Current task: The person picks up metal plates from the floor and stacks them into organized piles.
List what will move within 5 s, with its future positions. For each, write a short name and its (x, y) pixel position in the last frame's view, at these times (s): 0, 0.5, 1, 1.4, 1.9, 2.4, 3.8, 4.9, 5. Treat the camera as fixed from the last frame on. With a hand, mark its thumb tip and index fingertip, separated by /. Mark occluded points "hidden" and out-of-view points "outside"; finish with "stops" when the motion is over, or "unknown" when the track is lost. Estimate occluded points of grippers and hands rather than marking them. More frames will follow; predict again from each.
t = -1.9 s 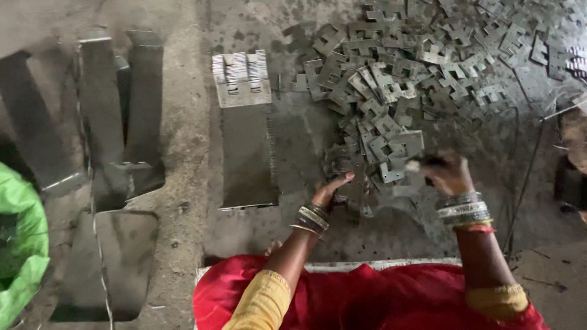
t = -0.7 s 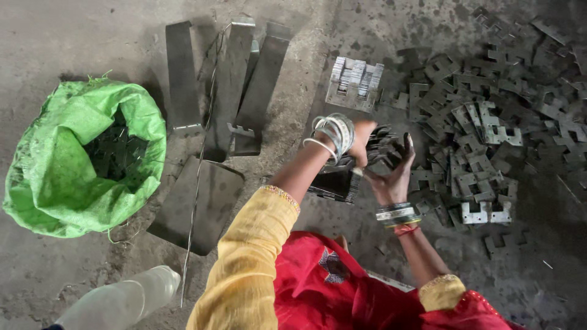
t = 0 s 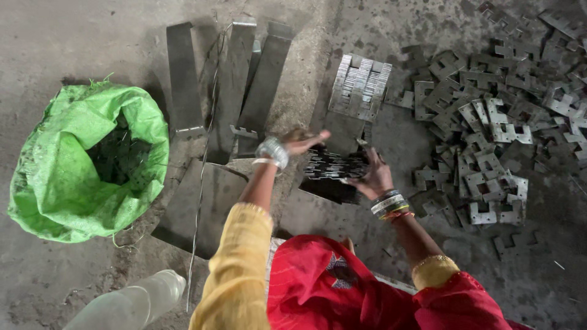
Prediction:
first bunch of notched metal plates: (336, 165) (330, 158) (330, 154) (329, 154) (329, 154) (327, 155) (337, 160) (346, 159) (349, 155)
narrow notched metal plate: hidden hidden hidden hidden hidden (322, 174) (283, 161) hidden hidden
left hand: (326, 136)/(298, 148) (297, 126)/(302, 124) (327, 206)/(327, 188) (310, 156)/(301, 157) (316, 160)/(305, 155) (313, 156)/(295, 151) (257, 170)/(251, 172) (359, 206)/(360, 203) (366, 206)/(365, 204)
right hand: (346, 180)/(364, 148) (331, 174)/(355, 142) (335, 172)/(344, 142) (332, 173)/(343, 141) (331, 177)/(342, 138) (331, 178)/(343, 139) (343, 179)/(352, 147) (356, 177)/(363, 144) (355, 171)/(364, 138)

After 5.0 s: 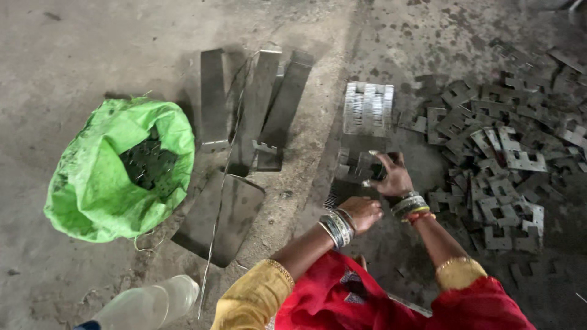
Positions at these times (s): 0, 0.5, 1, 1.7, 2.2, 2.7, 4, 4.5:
first bunch of notched metal plates: (360, 167) (359, 139) (369, 110) (360, 106) stops
left hand: (375, 218)/(374, 216) (351, 222)/(360, 219) (344, 220)/(356, 216) (332, 91)/(332, 89) (335, 83)/(338, 80) (417, 178)/(430, 194) (420, 208)/(418, 203) (406, 215)/(419, 203)
right hand: (365, 183)/(376, 151) (363, 159)/(367, 129) (370, 126)/(380, 98) (358, 128)/(391, 100) (412, 159)/(431, 137) (535, 270)/(533, 251) (484, 230)/(494, 212) (486, 178)/(502, 167)

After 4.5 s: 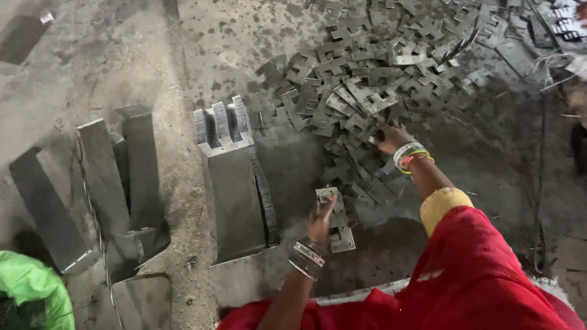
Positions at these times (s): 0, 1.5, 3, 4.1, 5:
left hand: (329, 210)/(334, 195) (340, 212)/(336, 193) (313, 197)/(318, 187) (325, 194)/(349, 199) (312, 201)/(314, 187)
right hand: (372, 141)/(378, 124) (380, 198)/(388, 177) (395, 179)/(403, 172) (437, 211)/(442, 190) (380, 174)/(361, 159)

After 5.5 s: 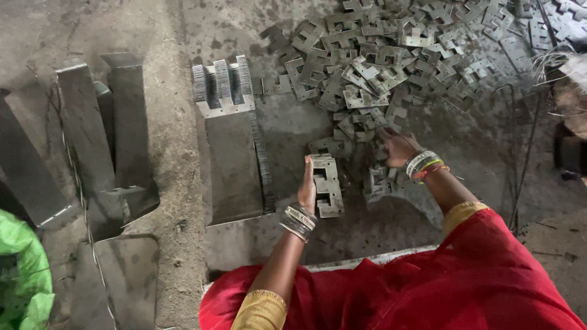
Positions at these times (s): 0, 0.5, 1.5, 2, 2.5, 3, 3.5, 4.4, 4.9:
second bunch of notched metal plates: (327, 186) (328, 184) (331, 184) (334, 187) (339, 188) (333, 183) (330, 186) (335, 183) (337, 195)
left hand: (313, 170)/(310, 154) (316, 166)/(324, 158) (327, 164)/(341, 168) (325, 161)/(343, 171) (331, 176)/(338, 170) (313, 164)/(319, 156) (312, 157)/(322, 151) (324, 162)/(335, 160) (318, 158)/(344, 168)
right hand: (392, 160)/(379, 130) (381, 161)/(379, 147) (374, 180)/(390, 171) (375, 177)/(372, 150) (381, 165)/(386, 160) (374, 150)/(385, 146) (385, 172)/(392, 156) (382, 175)/(380, 158) (369, 192)/(368, 175)

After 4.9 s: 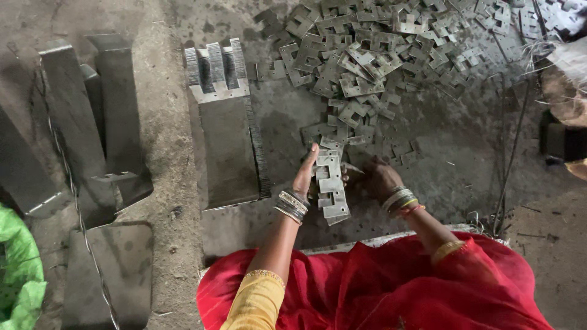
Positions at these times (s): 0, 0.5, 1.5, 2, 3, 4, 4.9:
left hand: (313, 146)/(338, 157) (310, 148)/(317, 143) (317, 149)/(340, 158) (313, 148)/(336, 155) stops
right hand: (363, 181)/(362, 165) (361, 165)/(375, 149) (372, 179)/(365, 160) (376, 164)/(377, 146) (379, 154)/(380, 150) (387, 167)/(381, 149) (392, 164)/(389, 155)

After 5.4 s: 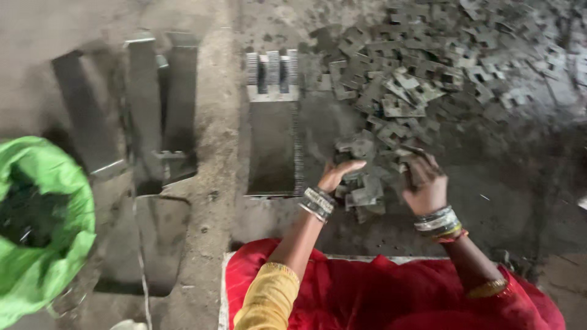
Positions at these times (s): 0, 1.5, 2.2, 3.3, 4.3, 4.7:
second bunch of notched metal plates: (360, 176) (282, 163) (283, 166) (282, 166) (277, 105) (275, 94)
left hand: (350, 157)/(368, 158) (225, 159)/(237, 142) (242, 137)/(264, 139) (236, 140)/(246, 129) (295, 157)/(277, 127) (297, 153)/(275, 122)
right hand: (408, 174)/(405, 152) (292, 174)/(313, 128) (298, 174)/(308, 134) (290, 177)/(305, 143) (285, 118)/(280, 93) (283, 112)/(283, 87)

